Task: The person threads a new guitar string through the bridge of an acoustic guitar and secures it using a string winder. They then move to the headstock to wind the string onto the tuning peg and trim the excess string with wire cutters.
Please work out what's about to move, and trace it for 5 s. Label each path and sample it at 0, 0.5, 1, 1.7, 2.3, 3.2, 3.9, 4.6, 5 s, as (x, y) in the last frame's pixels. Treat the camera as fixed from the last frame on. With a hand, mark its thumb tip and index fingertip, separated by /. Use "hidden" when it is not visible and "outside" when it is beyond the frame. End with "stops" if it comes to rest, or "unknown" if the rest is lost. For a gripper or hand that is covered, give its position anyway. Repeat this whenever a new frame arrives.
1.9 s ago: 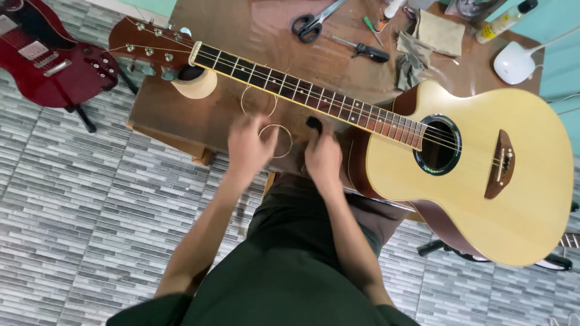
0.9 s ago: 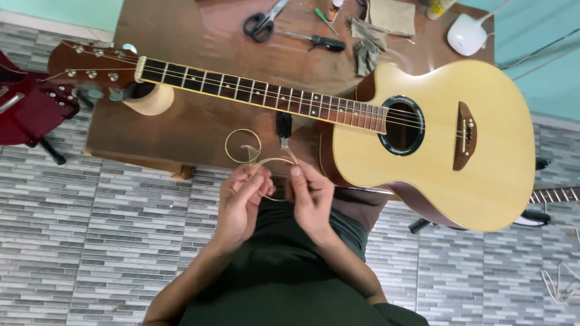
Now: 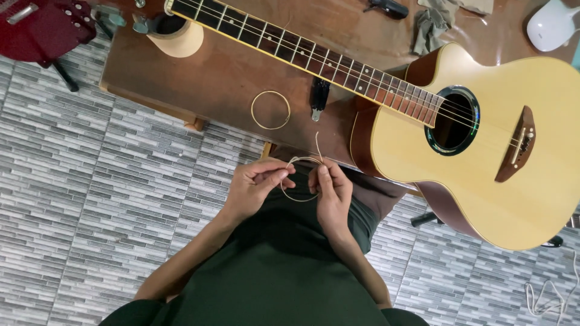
bronze guitar string: (302, 177) (317, 187) (313, 177) (315, 178) (315, 173) (329, 162) (330, 176) (321, 180) (316, 185)
left hand: (286, 173)/(290, 167) (302, 191)/(309, 180) (301, 179)/(306, 170) (299, 187)/(313, 172) (286, 171)/(278, 160) (322, 143)/(330, 145) (319, 176)/(326, 167) (315, 165)/(333, 162) (322, 154)/(328, 159)
right hand: (323, 167)/(312, 156) (348, 169)/(335, 156) (341, 169)/(330, 159) (344, 161)/(334, 152) (337, 165)/(325, 159) (343, 173)/(342, 170) (348, 167)/(345, 163) (341, 167)/(340, 160) (337, 166)/(333, 159)

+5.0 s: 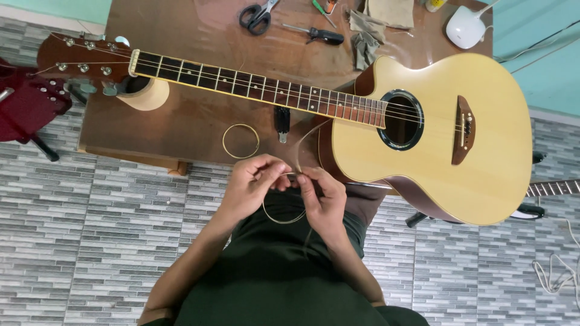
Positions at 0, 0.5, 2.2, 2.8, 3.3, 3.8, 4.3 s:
bronze guitar string: (285, 195) (273, 190) (286, 193) (292, 192) (295, 217) (281, 258) (291, 255)
left hand: (285, 167)/(291, 170) (237, 163)/(246, 177) (272, 161)/(270, 154) (266, 179)/(268, 174) (109, 222)/(90, 218) (217, 251)/(225, 249) (285, 260)/(274, 261)
right hand: (301, 174)/(296, 169) (371, 177)/(366, 175) (308, 173)/(302, 168) (343, 168)/(336, 162) (476, 204)/(475, 202) (333, 277)/(322, 239) (306, 264)/(296, 241)

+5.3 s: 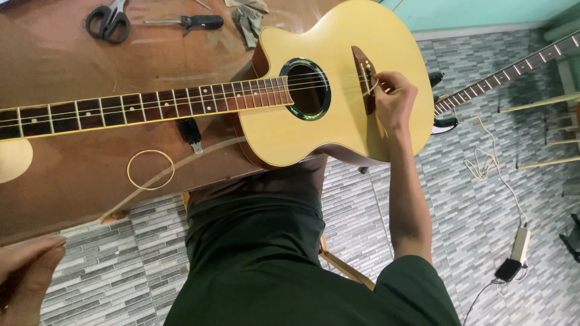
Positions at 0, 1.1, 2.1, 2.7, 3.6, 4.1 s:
bronze guitar string: (195, 158) (178, 180) (240, 142) (194, 127) (236, 106) (233, 107)
small bridge pin: hidden hidden hidden outside (411, 81) (410, 85)
left hand: (57, 250)/(62, 241) (122, 215)/(126, 204) (181, 179)/(180, 163) (131, 159)/(135, 154) (86, 142)/(85, 137) (55, 127)/(54, 127)
right hand: (378, 83)/(373, 79) (360, 64)/(355, 32) (216, 90)/(212, 88) outside (393, 89)/(390, 88) (386, 93)/(383, 87)

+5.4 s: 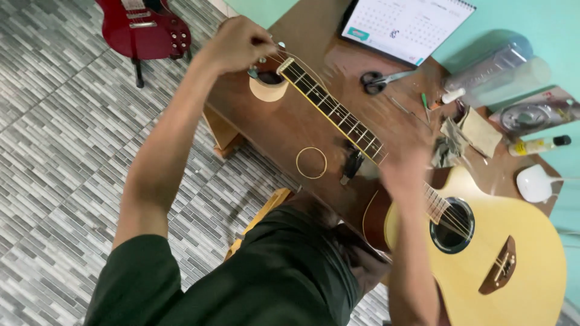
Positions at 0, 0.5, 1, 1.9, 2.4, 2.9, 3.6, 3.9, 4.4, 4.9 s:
bronze guitar string: (340, 104) (343, 128) (344, 126) (330, 122) (330, 122) (327, 123) (335, 125) (332, 122) (338, 126) (343, 127)
left hand: (274, 49)/(273, 54) (249, 50)/(247, 60) (236, 41)/(239, 48) (234, 46)/(240, 43) (235, 47)/(240, 43) (243, 46)/(240, 43) (228, 45)/(235, 39) (229, 40)/(234, 32) (227, 41)/(237, 42) (232, 39)/(235, 42)
right hand: (391, 130)/(394, 116) (263, 61)/(263, 54) (253, 43)/(252, 49) (255, 45)/(254, 50) (249, 50)/(248, 53) (249, 48)/(248, 49) (259, 56)/(259, 59) (252, 47)/(248, 43) (252, 42)/(242, 39) (248, 41)/(252, 48)

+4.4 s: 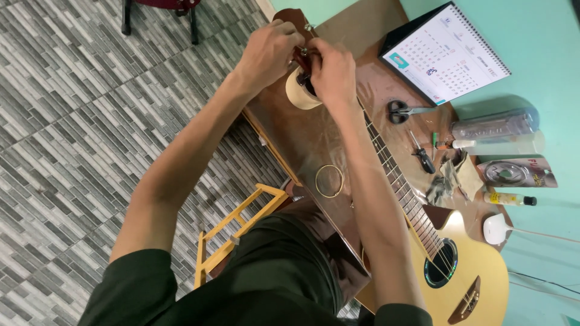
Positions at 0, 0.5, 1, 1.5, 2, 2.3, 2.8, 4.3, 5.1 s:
bronze guitar string: (383, 166) (381, 165) (361, 138) (385, 176) (355, 139) (347, 128) (350, 174) (349, 163) (357, 171)
black string winder with cutter: (362, 196) (362, 196) (362, 196) (362, 196) (362, 196) (362, 196) hidden (345, 147) (338, 147)
left hand: (288, 43)/(298, 48) (292, 42)/(293, 46) (289, 34)/(294, 45) (271, 33)/(279, 45) (283, 46)/(289, 49) (295, 64)/(299, 58) (412, 239)/(413, 228) (341, 152)/(371, 126) (332, 145)/(364, 123)
right hand: (317, 55)/(306, 49) (311, 52)/(311, 59) (351, 80)/(345, 77) (353, 100)/(346, 91) (372, 159)/(373, 133) (381, 163)/(372, 132) (380, 154)/(377, 128) (370, 170)/(383, 135) (483, 317)/(479, 321)

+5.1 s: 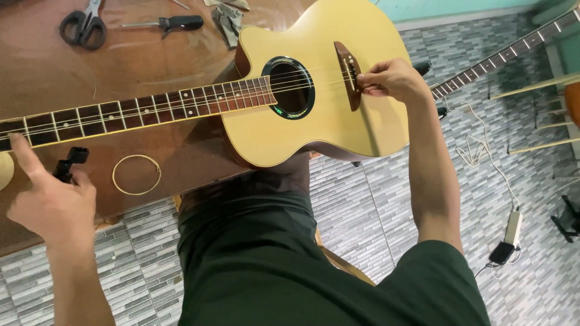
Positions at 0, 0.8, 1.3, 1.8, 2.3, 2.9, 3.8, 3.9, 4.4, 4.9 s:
black string winder with cutter: (68, 166) (70, 169) (47, 173) (45, 179) (190, 173) (279, 161) (370, 97) (364, 95) (370, 91) (357, 95)
left hand: (65, 172)/(10, 138) (67, 172)/(12, 138) (52, 175)/(38, 175) (46, 178)/(22, 168) (156, 146)/(206, 181) (249, 135)/(261, 145) (353, 89)/(358, 80) (351, 82)/(356, 81) (345, 83)/(348, 89) (345, 86)/(345, 93)
right hand: (359, 77)/(363, 82) (360, 79)/(366, 85) (362, 84)/(359, 82) (355, 78)/(355, 74) (244, 149)/(235, 123) (292, 158)/(297, 147) (373, 107)/(373, 104) (370, 106)/(368, 111) (372, 95)/(372, 88) (356, 99)/(359, 108)

